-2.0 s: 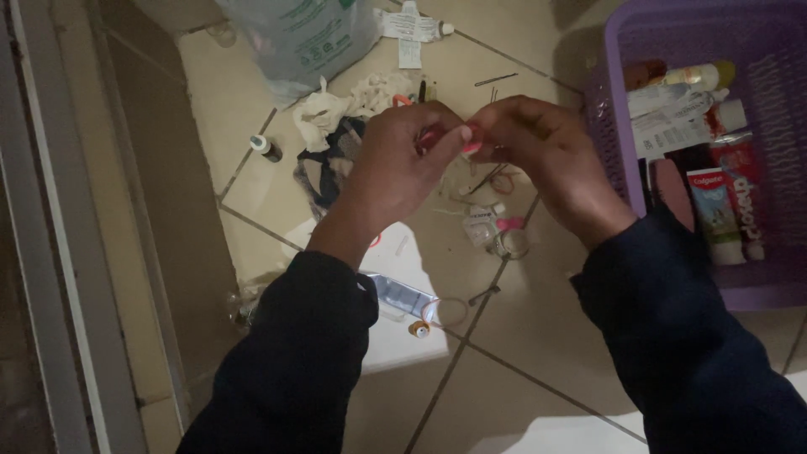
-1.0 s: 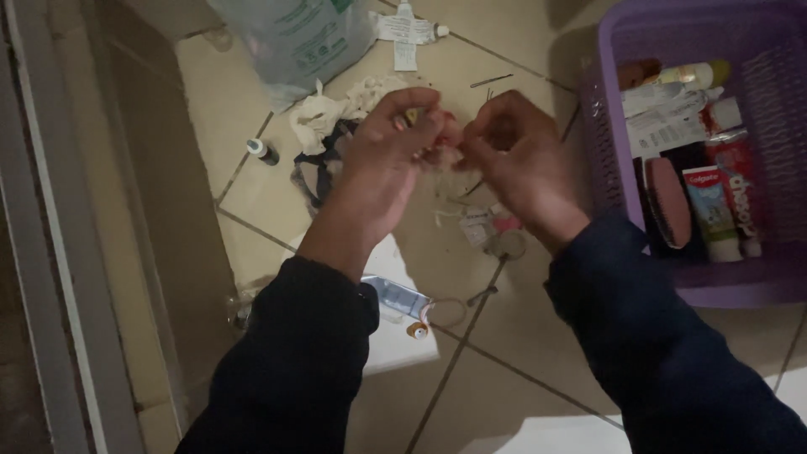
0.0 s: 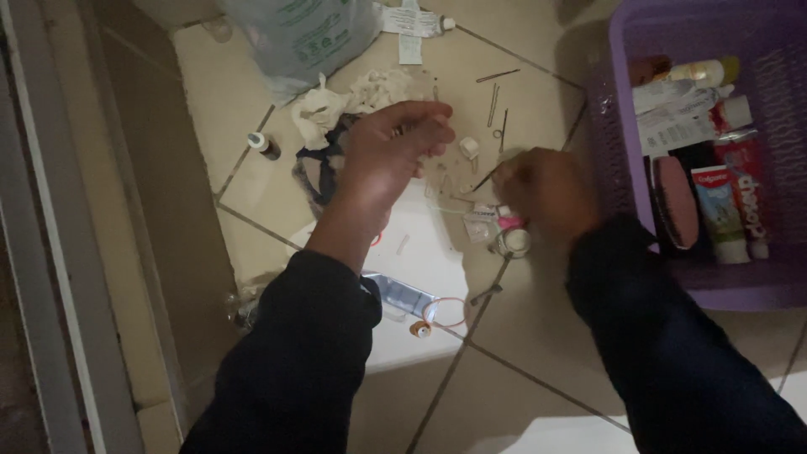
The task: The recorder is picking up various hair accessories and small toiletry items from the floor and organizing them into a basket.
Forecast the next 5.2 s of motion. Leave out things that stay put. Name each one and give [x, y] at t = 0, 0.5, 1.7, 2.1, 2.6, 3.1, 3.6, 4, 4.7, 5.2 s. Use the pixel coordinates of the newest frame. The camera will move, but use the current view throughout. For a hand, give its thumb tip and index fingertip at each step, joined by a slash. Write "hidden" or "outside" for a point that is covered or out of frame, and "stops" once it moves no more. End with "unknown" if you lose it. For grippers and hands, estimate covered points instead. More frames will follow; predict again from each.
bunch of colorful hair ties: [401, 129] [414, 131] [414, 91] [422, 89] [397, 84] [407, 89] [413, 91] [420, 92] [422, 128] [417, 126]
light pink hair tie: [499, 180] [469, 138] [472, 126] [474, 131] [452, 125] [468, 131] [468, 139] [470, 143] [462, 137] [451, 150]
left hand: [442, 124]/[446, 112] [463, 122]/[464, 115] [468, 126]/[469, 118] [468, 134]/[472, 124] [451, 117]/[446, 110] [464, 127]/[460, 123] [464, 134]/[462, 126] [470, 137]/[466, 132] [461, 132]/[454, 132] [459, 128]/[460, 140]
right hand: [506, 191]/[511, 193] [484, 139]/[483, 133] [478, 129]/[480, 118] [481, 135]/[487, 129] [533, 105]/[534, 108] [483, 134]/[481, 124] [480, 142]/[483, 134] [476, 148]/[489, 136] [499, 120]/[498, 113] [477, 137]/[478, 127]

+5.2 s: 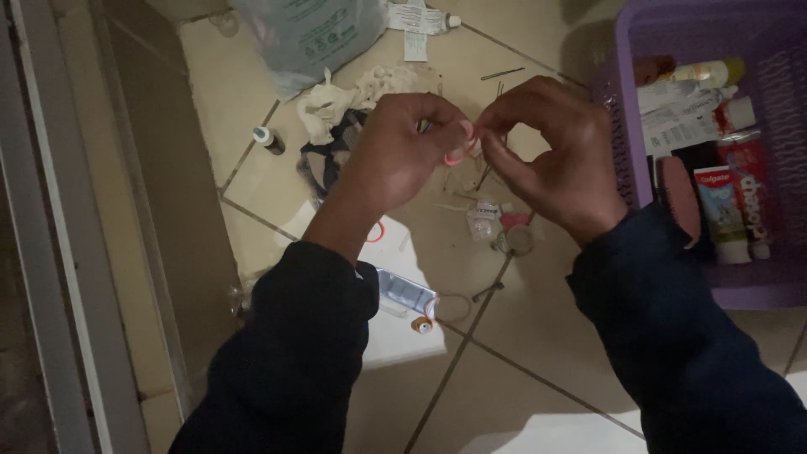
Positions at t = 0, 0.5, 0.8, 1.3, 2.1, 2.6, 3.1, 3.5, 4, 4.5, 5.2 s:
bunch of colorful hair ties: [424, 125] [425, 124] [426, 125] [428, 126] [422, 129] [417, 111] [430, 112] [443, 118] [444, 113] [412, 108] [402, 148]
light pink hair tie: [460, 149] [464, 146] [465, 147] [467, 148] [466, 147] [469, 127] [473, 122] [484, 129] hidden hidden hidden
left hand: [466, 128]/[466, 140] [474, 125]/[470, 139] [472, 130]/[469, 139] [475, 128]/[481, 135] [472, 134]/[469, 143] [467, 117]/[458, 101] [466, 110]/[465, 76] [478, 121]/[470, 67] [476, 124]/[489, 81] [421, 94]/[442, 71] [417, 140]/[426, 124]
right hand: [484, 136]/[486, 126] [508, 115]/[512, 108] [487, 134]/[493, 122] [496, 128]/[497, 126] [529, 113]/[528, 88] [484, 134]/[481, 120] [534, 102]/[525, 100] [497, 124]/[478, 115] [492, 120]/[484, 110] [541, 94]/[536, 97] [474, 192]/[474, 175]

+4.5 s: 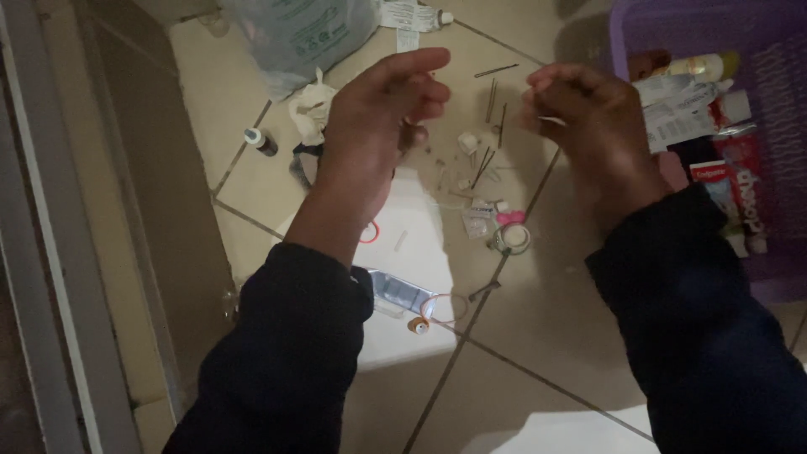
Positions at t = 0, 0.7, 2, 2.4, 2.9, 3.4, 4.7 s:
bunch of colorful hair ties: [411, 101] [402, 142] [379, 141] [381, 142] [383, 146] [411, 131] [396, 149]
thin pink rubber band: [445, 308] [445, 308] [450, 299] [446, 251] [438, 168] [440, 137] hidden
left hand: [421, 86]/[442, 63] [416, 134]/[426, 117] [407, 139]/[416, 135] [409, 142]/[416, 136] [421, 141]/[422, 139] [432, 134]/[438, 107] [413, 129]/[417, 127]
right hand: [543, 86]/[538, 90] [474, 186]/[474, 170] [456, 293]/[446, 270] [461, 262]/[465, 249] [463, 164]/[469, 154] [468, 147]/[475, 133] [448, 194]/[444, 185]

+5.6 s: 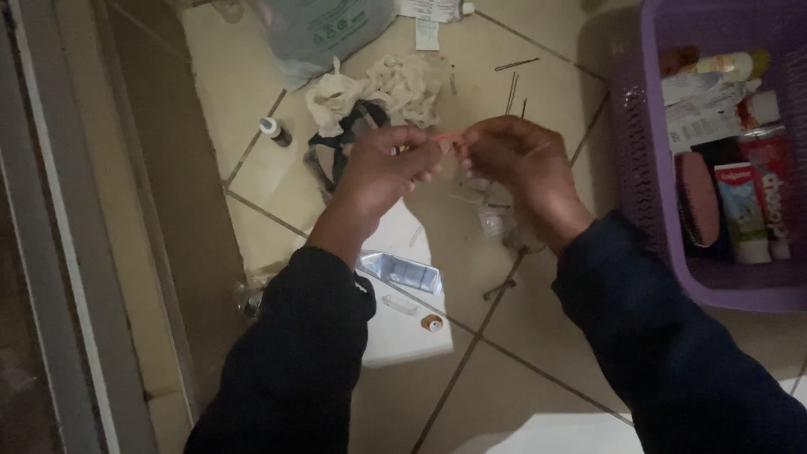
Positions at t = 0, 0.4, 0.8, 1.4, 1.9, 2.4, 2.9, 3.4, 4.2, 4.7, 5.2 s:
bunch of colorful hair ties: [401, 149] [399, 145] [398, 144] [395, 141] [385, 137] [398, 139] [406, 141] [395, 138] [406, 140] stops
red hair tie: [446, 141] [444, 135] [438, 134] [445, 133] [431, 130] [446, 132] [449, 135] [430, 124] [438, 128] [434, 136] [434, 136]
left hand: [440, 145]/[442, 152] [439, 138]/[441, 147] [439, 135]/[440, 145] [438, 137]/[439, 149] [420, 132]/[425, 138] [433, 133]/[439, 136] [450, 137]/[449, 139] [433, 132]/[437, 138] [445, 139]/[443, 140] [446, 148]/[440, 142] [450, 142]/[441, 142]
right hand: [476, 144]/[466, 139] [463, 141]/[465, 138] [450, 164]/[450, 135] [480, 149]/[483, 141] [536, 140]/[539, 135] [467, 147]/[467, 140] [483, 142]/[485, 136] [476, 143]/[470, 122] [492, 143]/[482, 117] [462, 146]/[453, 128] [461, 148]/[456, 133]

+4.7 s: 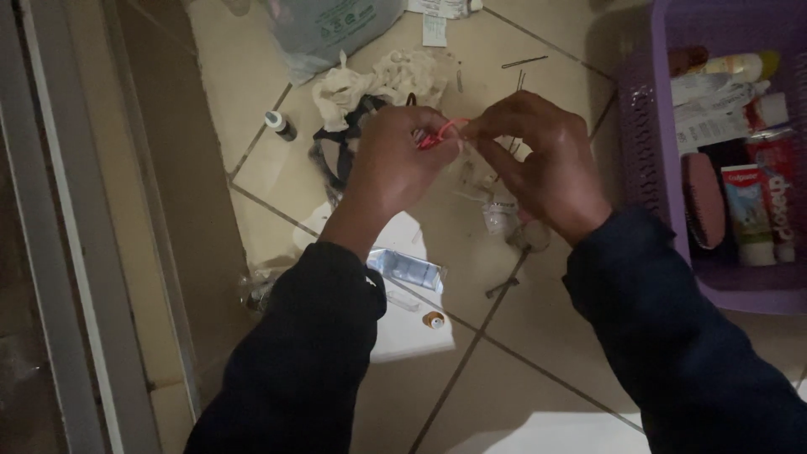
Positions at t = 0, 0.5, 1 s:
right hand: [477, 142]/[469, 124] [476, 144]/[471, 128] [587, 94]/[584, 94]

